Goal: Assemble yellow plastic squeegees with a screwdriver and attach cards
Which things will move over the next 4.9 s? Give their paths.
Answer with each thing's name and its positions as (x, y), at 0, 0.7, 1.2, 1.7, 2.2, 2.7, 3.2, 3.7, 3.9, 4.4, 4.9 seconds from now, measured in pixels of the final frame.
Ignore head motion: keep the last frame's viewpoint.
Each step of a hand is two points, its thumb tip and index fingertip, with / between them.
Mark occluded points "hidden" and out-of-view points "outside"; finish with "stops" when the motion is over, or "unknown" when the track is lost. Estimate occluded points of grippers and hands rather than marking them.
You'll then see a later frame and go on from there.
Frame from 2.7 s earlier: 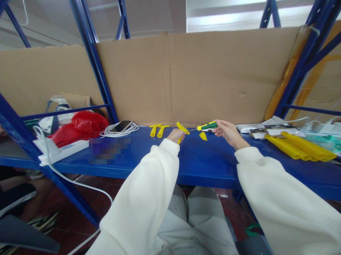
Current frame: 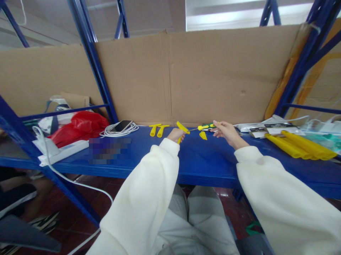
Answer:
yellow plastic squeegee: (182, 131) (182, 131) (183, 131) (185, 132) (192, 136) (198, 136) (201, 138) (201, 138) (200, 137) (200, 136) (198, 135)
green and yellow screwdriver: (206, 127) (206, 127) (206, 132) (198, 140) stops
left hand: (186, 134)/(186, 133) (186, 134)/(187, 133) (186, 134)/(186, 133) (190, 136)/(188, 136) (189, 139)/(196, 134) (194, 141)/(203, 135) (197, 140)/(205, 137) (195, 140)/(203, 136) (195, 140)/(203, 135) (194, 138)/(202, 134) (194, 137)/(202, 134)
right hand: (210, 120)/(215, 126) (212, 120)/(216, 126) (212, 124)/(215, 128) (202, 139)/(206, 139) (224, 134)/(220, 134) (218, 135)/(215, 133) (216, 134)/(214, 133) (217, 136)/(213, 136) (215, 137)/(213, 138) (206, 131)/(206, 133) (204, 135)/(204, 136)

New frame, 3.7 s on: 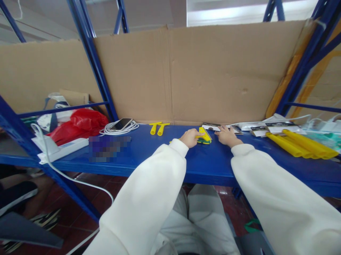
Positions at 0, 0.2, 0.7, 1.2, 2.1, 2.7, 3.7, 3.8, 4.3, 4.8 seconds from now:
yellow plastic squeegee: (201, 136) (201, 136) (200, 134) (199, 133) (199, 134) (199, 133) (197, 127) (198, 129) (197, 129) (191, 129)
left hand: (196, 139)/(204, 135) (196, 139)/(204, 134) (195, 136)/(203, 133) (195, 136)/(203, 132) (194, 137)/(203, 134) (195, 136)/(203, 133) (192, 133)/(198, 126) (193, 134)/(199, 127) (191, 137)/(201, 128) (193, 133)/(193, 117)
right hand: (218, 135)/(213, 135) (215, 135)/(214, 137) (207, 129)/(207, 131) (204, 134)/(205, 135) (204, 136)/(204, 136) (203, 135)/(204, 135) (203, 130)/(203, 132) (203, 129)/(204, 132) (204, 128)/(206, 131) (224, 134)/(219, 132)

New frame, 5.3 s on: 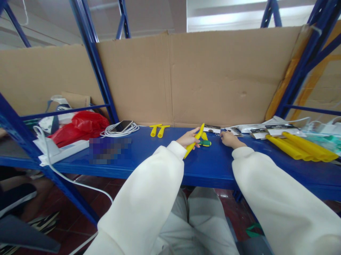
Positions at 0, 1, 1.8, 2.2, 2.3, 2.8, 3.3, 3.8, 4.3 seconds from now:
right hand: (222, 137)/(219, 136) (218, 139)/(217, 141) (216, 135)/(214, 134) (203, 131)/(208, 130) (203, 131)/(208, 130) (203, 131)/(208, 129) (204, 130)/(208, 128) (203, 129)/(208, 127) (203, 127)/(207, 125)

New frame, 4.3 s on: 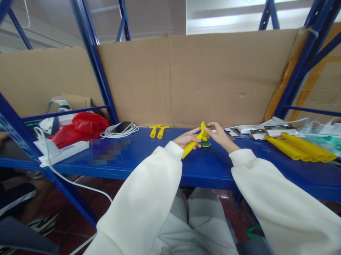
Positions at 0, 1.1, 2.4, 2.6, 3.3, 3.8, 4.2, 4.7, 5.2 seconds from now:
yellow plastic squeegee: (196, 140) (190, 138) stops
green and yellow screwdriver: (202, 145) (202, 135) (209, 125) (210, 125) (210, 125) (211, 125) (209, 124) (211, 126) (208, 125)
left hand: (202, 142)/(202, 126) (193, 138)/(190, 127) (192, 137)/(191, 128) (193, 137)/(190, 128) (193, 137)/(191, 128) (193, 137)/(191, 128) (193, 138)/(190, 128) (194, 138)/(190, 128) (191, 138)/(187, 128)
right hand: (203, 128)/(206, 126) (202, 134)/(206, 135) (214, 119)/(217, 123) (215, 118)/(218, 123) stops

